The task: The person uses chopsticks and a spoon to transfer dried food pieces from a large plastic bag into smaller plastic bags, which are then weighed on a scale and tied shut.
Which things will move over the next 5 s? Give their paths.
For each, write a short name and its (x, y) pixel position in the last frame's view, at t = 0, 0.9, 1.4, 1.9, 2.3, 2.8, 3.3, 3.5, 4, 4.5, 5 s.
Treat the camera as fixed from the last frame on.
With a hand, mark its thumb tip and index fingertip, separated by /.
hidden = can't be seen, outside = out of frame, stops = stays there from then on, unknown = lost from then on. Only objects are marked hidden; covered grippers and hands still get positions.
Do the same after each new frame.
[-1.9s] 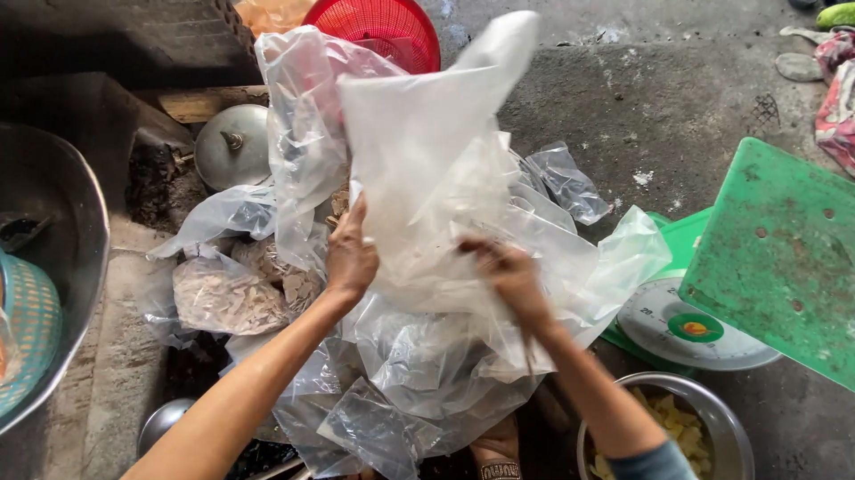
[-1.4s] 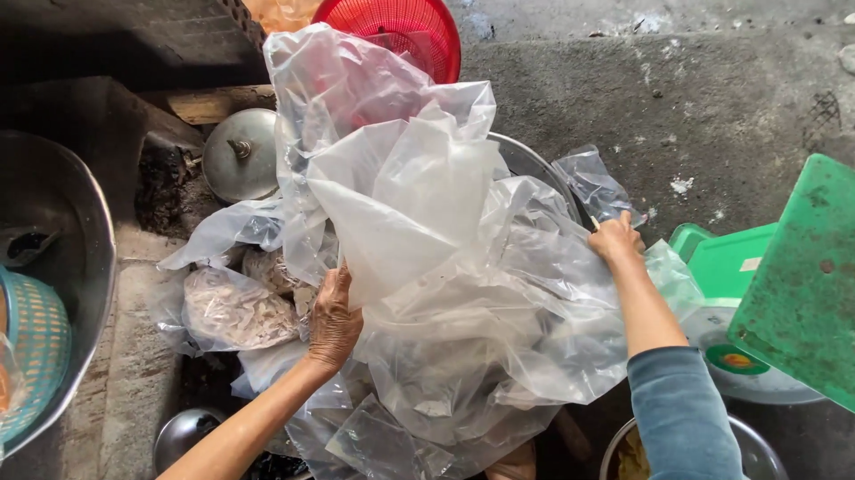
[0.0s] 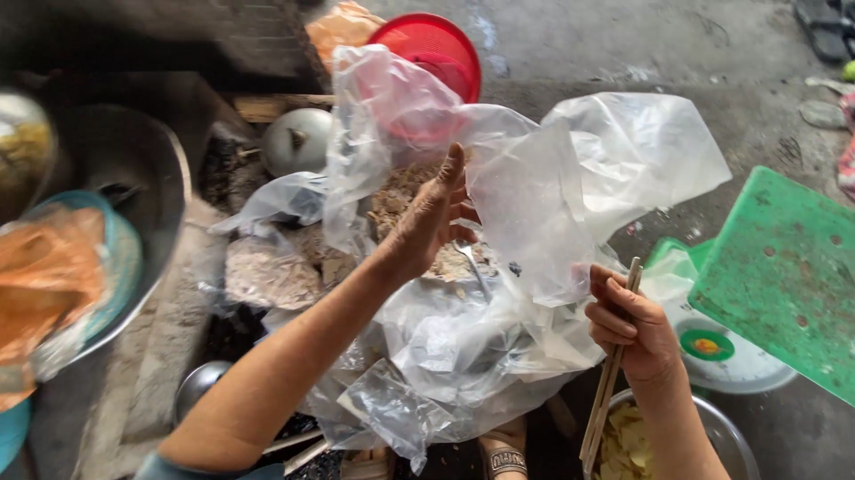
large translucent plastic bag: (514, 227) (496, 218) stops
small clear plastic bag: (534, 213) (363, 322) (339, 311) (303, 352) (318, 383) (327, 367) (325, 333) (329, 327) (363, 345) (368, 340) (294, 354)
pair of wooden chopsticks: (611, 367) (534, 313) (459, 321) (440, 322) (421, 324) (463, 328) (475, 354) (472, 349) (462, 354) (485, 337) (494, 243)
left hand: (453, 152)/(493, 180) (305, 307)/(301, 277) (339, 331)/(336, 331) (315, 347)/(302, 328) (341, 328)/(334, 316) (264, 310)/(271, 313) (237, 305)/(247, 308) (252, 297)/(244, 302) (372, 324)/(362, 330) (337, 326)/(326, 307) (289, 313)/(304, 324)
right hand: (611, 282)/(600, 276) (438, 266)/(434, 250) (368, 289)/(375, 273) (367, 299)/(362, 311) (353, 325)/(347, 334) (387, 281)/(377, 252) (390, 336)/(388, 299) (386, 306)/(400, 307) (365, 274)/(402, 294) (402, 308)/(402, 280) (490, 194)/(487, 232)

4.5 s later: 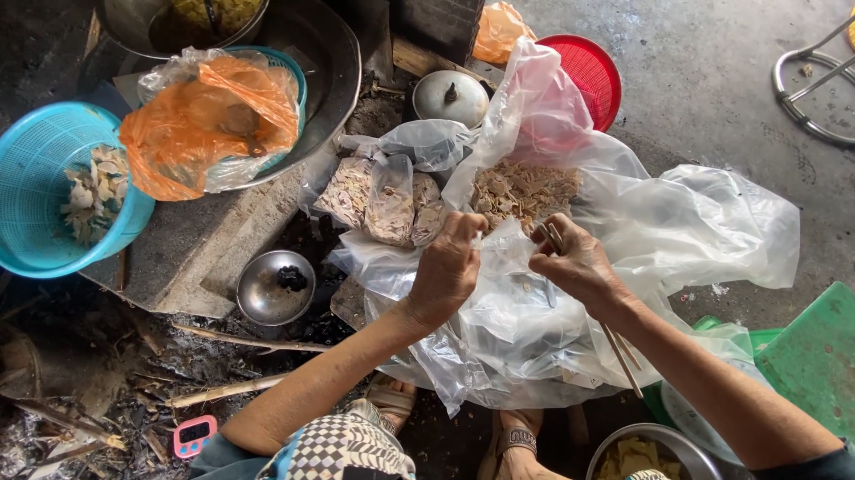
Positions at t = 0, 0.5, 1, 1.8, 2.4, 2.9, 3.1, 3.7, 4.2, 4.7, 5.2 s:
small clear plastic bag: (508, 273) (431, 261) (449, 254) (458, 246) (448, 242) (462, 227) (462, 228) (500, 225) (503, 213) stops
pair of wooden chopsticks: (596, 313) (618, 245) (548, 291) (550, 233) (575, 244) (602, 235) (628, 231) (635, 252) (624, 226) (631, 216) (654, 229)
left hand: (471, 254)/(482, 232) (426, 228)/(439, 241) (471, 284)/(479, 276) (495, 267)/(508, 244) (480, 249)/(488, 225) (494, 232)/(505, 206) (504, 231)/(514, 204) (555, 230)/(556, 188) (544, 243)/(552, 198) (542, 236)/(554, 192) (534, 243)/(556, 201)
right hand: (527, 263)/(533, 241) (642, 202)/(609, 234) (532, 280)/(535, 293) (531, 212)/(527, 215) (580, 228)/(563, 237) (618, 217)/(598, 225) (647, 210)/(622, 220) (659, 234)/(636, 242) (609, 199)/(596, 217) (611, 190)/(601, 207) (623, 201)/(611, 220)

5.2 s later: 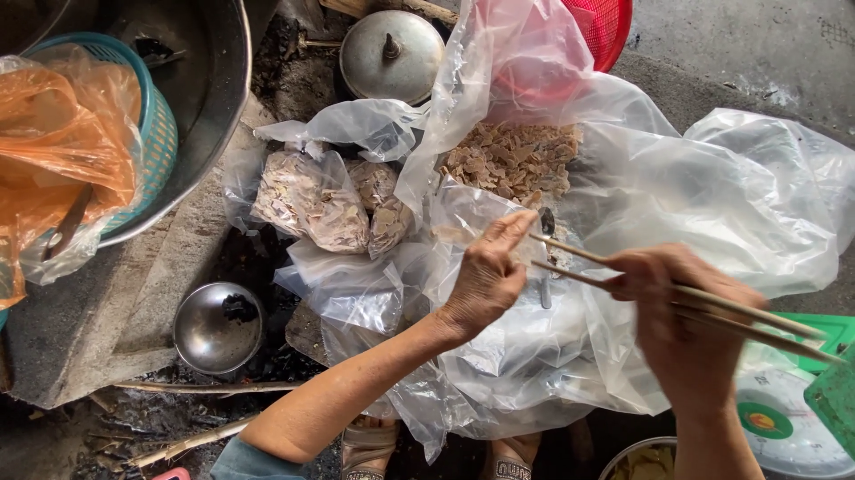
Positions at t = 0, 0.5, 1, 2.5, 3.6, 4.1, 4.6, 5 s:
small clear plastic bag: (468, 229) (457, 230) (437, 241) (508, 222) (485, 198) (483, 204) (477, 199) (484, 197)
pair of wooden chopsticks: (681, 301) (619, 258) (571, 228) (641, 227) (602, 211) (576, 204) (572, 200) (614, 209)
left hand: (514, 271)/(539, 216) (456, 249)/(459, 188) (427, 259)/(422, 198) (489, 240)/(514, 171) (466, 207)/(489, 162) (464, 215)/(483, 170) (461, 209)/(474, 163) (471, 208)/(483, 163)
right hand: (631, 254)/(614, 277) (605, 228)/(592, 243) (575, 205)/(559, 209) (660, 199)/(626, 216) (595, 179)/(579, 191) (563, 179)/(554, 194) (587, 168)/(572, 191) (627, 185)/(603, 201)

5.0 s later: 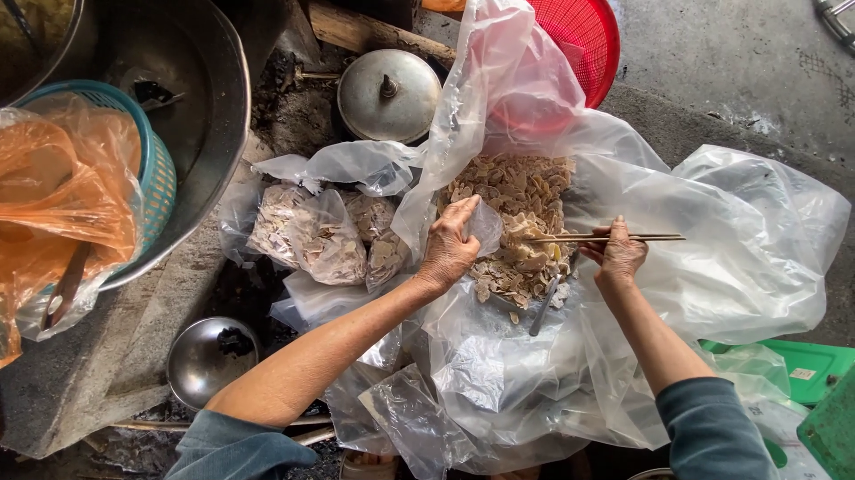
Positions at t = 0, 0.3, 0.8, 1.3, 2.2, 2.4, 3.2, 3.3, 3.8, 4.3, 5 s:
small clear plastic bag: (481, 229) (483, 224) (470, 236) (462, 238) (473, 228) (472, 228) (476, 231) (474, 231) (455, 224) (454, 232) (455, 234)
pair of wooden chopsticks: (608, 239) (633, 221) (621, 197) (520, 180) (573, 241) (585, 244) (579, 200) (564, 201) (559, 185) (545, 187) (576, 187)
left hand: (468, 240)/(480, 196) (472, 237)/(483, 192) (489, 248)/(499, 202) (490, 251)/(501, 203) (465, 240)/(470, 194) (461, 240)/(467, 194) (468, 241)/(474, 193) (468, 242)/(474, 194) (444, 244)/(449, 193) (436, 254)/(446, 206) (436, 258)/(446, 208)
right hand: (619, 215)/(596, 231) (650, 194)/(628, 212) (615, 160)/(597, 192) (492, 160)/(503, 191) (560, 215)/(554, 233) (583, 216)/(570, 237) (579, 164)/(559, 192) (553, 165)/(536, 196) (556, 157)/(545, 174) (537, 170)/(531, 179) (565, 166)/(558, 180)

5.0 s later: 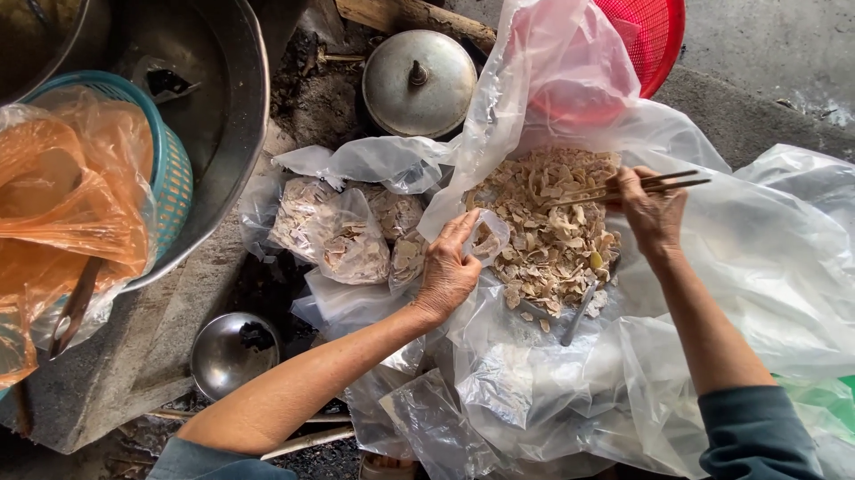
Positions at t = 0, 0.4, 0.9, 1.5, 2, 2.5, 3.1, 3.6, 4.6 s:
small clear plastic bag: (486, 237) (490, 239) (503, 239) (505, 237) (514, 230) (503, 229) (494, 228) (469, 224) (491, 227)
pair of wooden chopsticks: (625, 189) (650, 211) (617, 215) (655, 231) (626, 219) (612, 230) (658, 235) (631, 320) hidden
metal spoon: (577, 312) (577, 312) (577, 312) (577, 312) (577, 312) (577, 312) (577, 312) (577, 312) (651, 195)
left hand: (465, 261)/(478, 209) (468, 259)/(482, 209) (482, 263)/(497, 212) (484, 256)/(499, 205) (497, 250)/(510, 199) (495, 241)/(501, 192) (486, 247)/(497, 195) (447, 235)/(459, 185) (468, 239)/(483, 196)
right hand: (614, 165)/(605, 180) (631, 181)/(625, 188) (628, 190)/(612, 199) (680, 213)/(652, 221) (663, 201)/(644, 213) (638, 207)/(609, 221) (626, 197)/(603, 217) (607, 264)/(598, 287) (682, 228)/(687, 233)

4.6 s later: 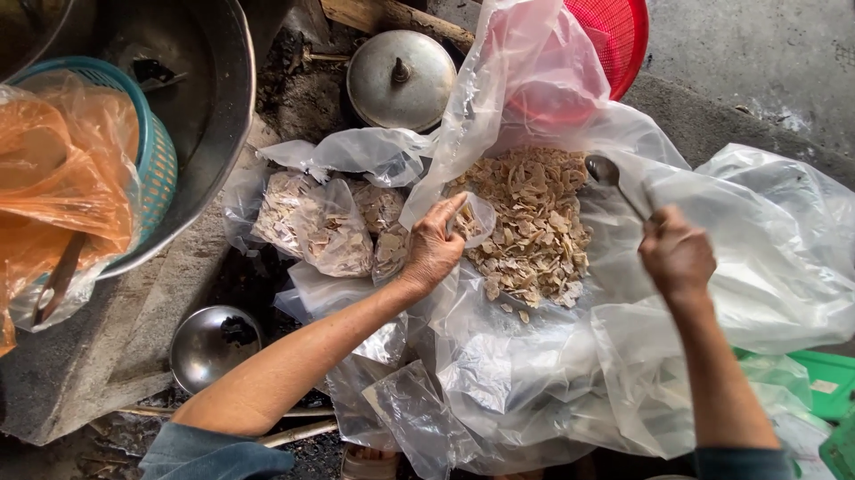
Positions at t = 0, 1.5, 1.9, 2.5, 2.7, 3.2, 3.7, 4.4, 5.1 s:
small clear plastic bag: (472, 220) (478, 220) (475, 217) (479, 218) (475, 218) (477, 219) (480, 221) (488, 221) (493, 221)
pair of wooden chopsticks: hidden (685, 181) (657, 264) (597, 208) (627, 186) (643, 198) (611, 199) (640, 244) (673, 219)
metal spoon: (621, 191) (637, 94) (587, 217) (553, 224) (581, 196) (593, 198) (584, 200) (568, 214) (558, 207)
heap of dried food slices: (525, 224) (525, 224) (525, 224) (535, 245) (530, 243) (530, 243) (530, 243) (533, 243) (530, 252)
left hand: (450, 232)/(464, 190) (460, 234)/(470, 189) (460, 232)/(471, 184) (459, 236)/(473, 186) (454, 236)/(469, 188) (457, 235)/(470, 189) (458, 242)/(476, 194) (469, 237)/(486, 190) (482, 230)/(492, 184)
right hand: (650, 221)/(654, 226) (685, 133)/(683, 147) (645, 220)/(639, 222) (584, 225)/(581, 229) (620, 196)/(616, 201) (635, 214)/(624, 207) (605, 208)/(598, 203) (613, 222)/(607, 217) (635, 203)/(617, 203)

